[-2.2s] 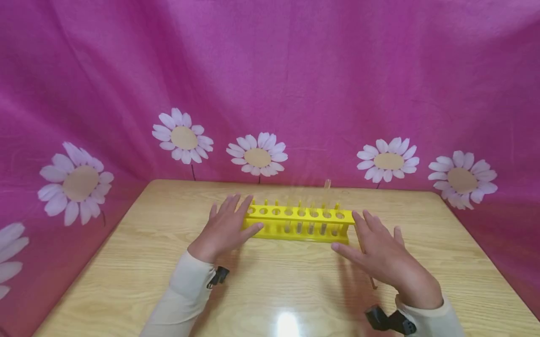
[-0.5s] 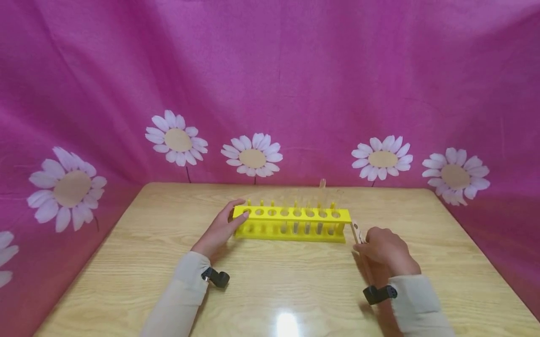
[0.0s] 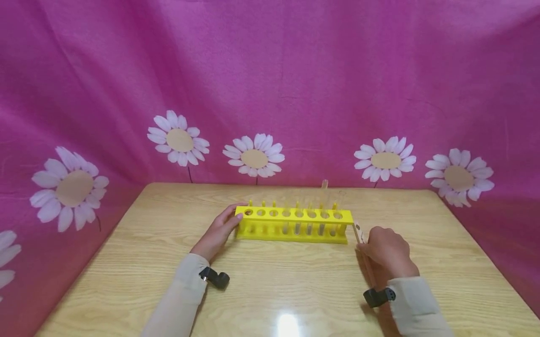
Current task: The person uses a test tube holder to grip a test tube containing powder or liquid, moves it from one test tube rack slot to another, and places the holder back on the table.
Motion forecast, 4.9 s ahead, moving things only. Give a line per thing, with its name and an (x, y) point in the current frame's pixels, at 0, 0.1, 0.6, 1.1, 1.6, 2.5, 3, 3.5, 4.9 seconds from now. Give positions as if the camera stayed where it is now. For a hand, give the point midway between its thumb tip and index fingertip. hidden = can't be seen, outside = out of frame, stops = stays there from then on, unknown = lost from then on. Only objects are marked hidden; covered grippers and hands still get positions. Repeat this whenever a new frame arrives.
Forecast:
wooden test tube holder: (361, 242) (361, 242) (361, 242) (360, 242) (366, 238) (379, 206) (371, 202) (347, 191) (303, 200)
right hand: (364, 248) (364, 248) (364, 250) (364, 248) (370, 243) (382, 212) (374, 207) (354, 200) (313, 208)

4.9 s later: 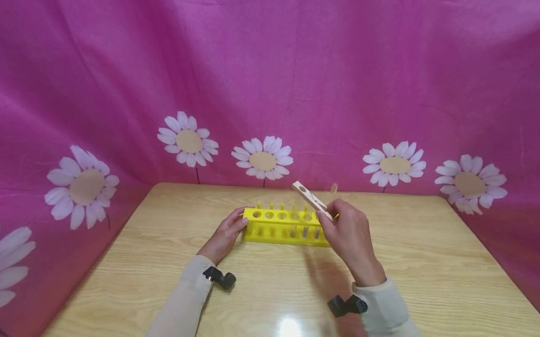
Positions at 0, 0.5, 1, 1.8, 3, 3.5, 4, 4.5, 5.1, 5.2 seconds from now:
wooden test tube holder: (316, 203) (313, 204) (310, 207) (307, 216) (309, 217) (310, 216) (311, 212) (311, 209) (313, 205) (313, 203)
clear glass test tube: (294, 217) (294, 217) (294, 217) (294, 216) (295, 216) (296, 215) (297, 211) (298, 205) (298, 200) (298, 198)
right hand: (322, 212) (321, 214) (319, 218) (317, 223) (319, 224) (320, 224) (321, 222) (321, 219) (322, 216) (322, 215)

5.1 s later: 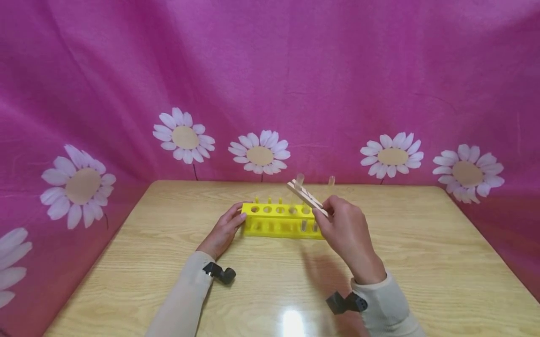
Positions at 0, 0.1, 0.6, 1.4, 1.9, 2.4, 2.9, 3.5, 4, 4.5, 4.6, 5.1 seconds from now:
wooden test tube holder: (310, 199) (311, 198) (309, 194) (297, 203) (294, 209) (294, 212) stops
clear glass test tube: (296, 195) (296, 193) (294, 188) (284, 196) (282, 204) (281, 209) (281, 212) stops
right hand: (320, 209) (320, 209) (317, 207) (307, 213) (303, 217) (303, 220) stops

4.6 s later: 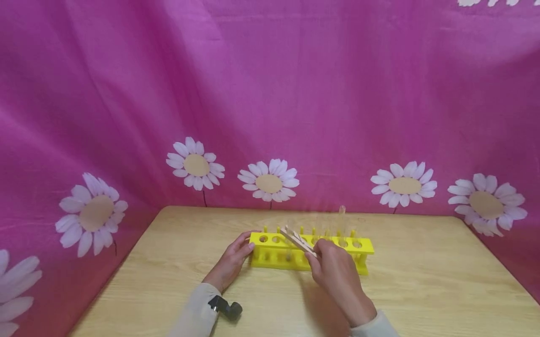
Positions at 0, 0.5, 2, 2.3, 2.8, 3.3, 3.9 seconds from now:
wooden test tube holder: (302, 243) (303, 243) (316, 226) (334, 219) (371, 215) (393, 239) hidden
right hand: (312, 251) (313, 252) (326, 238) (341, 230) (374, 219) (390, 240) unknown

